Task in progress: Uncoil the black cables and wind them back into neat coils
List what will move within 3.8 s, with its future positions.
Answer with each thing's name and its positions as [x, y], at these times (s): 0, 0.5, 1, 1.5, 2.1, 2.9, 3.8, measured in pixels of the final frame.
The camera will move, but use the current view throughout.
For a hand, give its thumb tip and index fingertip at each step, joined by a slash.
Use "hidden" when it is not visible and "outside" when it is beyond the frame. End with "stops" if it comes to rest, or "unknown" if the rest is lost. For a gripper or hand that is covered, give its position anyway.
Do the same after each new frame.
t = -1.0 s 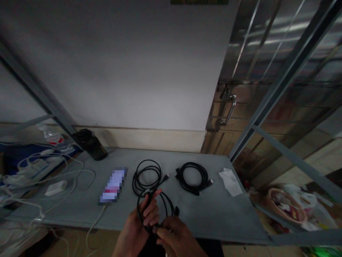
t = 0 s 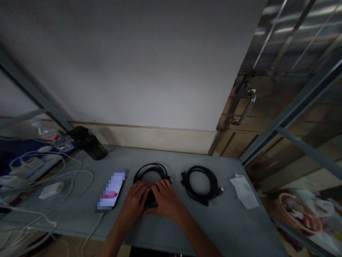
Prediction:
black cable: [201, 183] [201, 183] [201, 183] [203, 184] [205, 183] [196, 228] [186, 229]
left hand: [147, 192]/[150, 188] [150, 200]/[149, 195] [152, 208]/[154, 197] [160, 235]/[164, 226] [159, 246]/[162, 233] [173, 236]/[175, 206] [191, 228]/[184, 203]
right hand: [142, 209]/[151, 191] [153, 203]/[157, 191] [197, 195]/[200, 188] [199, 198]/[199, 198] [213, 187]/[208, 186] [236, 224]/[226, 227] [194, 241]/[185, 222]

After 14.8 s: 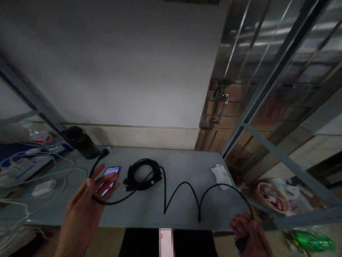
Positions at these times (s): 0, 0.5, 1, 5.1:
black cable: [174, 193] [211, 209] [199, 206] [164, 177]
left hand: [96, 176]/[105, 168] [204, 196]/[207, 187] [197, 237]/[201, 223] [149, 186]/[148, 180]

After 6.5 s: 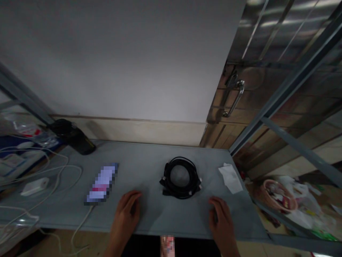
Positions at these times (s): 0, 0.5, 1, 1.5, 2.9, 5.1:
black cable: [181, 177] [181, 177] [181, 177] [181, 177] [214, 150] [152, 205]
left hand: [139, 200]/[143, 194] [138, 200]/[143, 195] [137, 202]/[143, 196] [135, 204]/[142, 198] [142, 209]/[146, 199] [132, 212]/[147, 209]
right hand: [213, 208]/[208, 201] [212, 208]/[206, 203] [213, 209]/[206, 204] [200, 202]/[195, 196] [230, 161]/[220, 169] [150, 237]/[151, 232]

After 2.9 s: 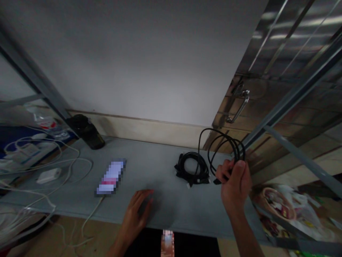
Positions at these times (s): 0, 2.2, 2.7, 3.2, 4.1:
black cable: [192, 168] [192, 168] [192, 168] [193, 166] [252, 173]
black cable: [223, 151] [160, 200] [154, 189] [153, 178] [155, 174]
left hand: [151, 203]/[154, 194] [142, 204]/[154, 204] [143, 193]/[136, 184] [146, 183]/[137, 174] [151, 181]/[146, 175]
right hand: [238, 161]/[229, 168] [160, 228]/[160, 223] [156, 211]/[158, 194] [188, 177]/[188, 174] [269, 185]/[262, 192]

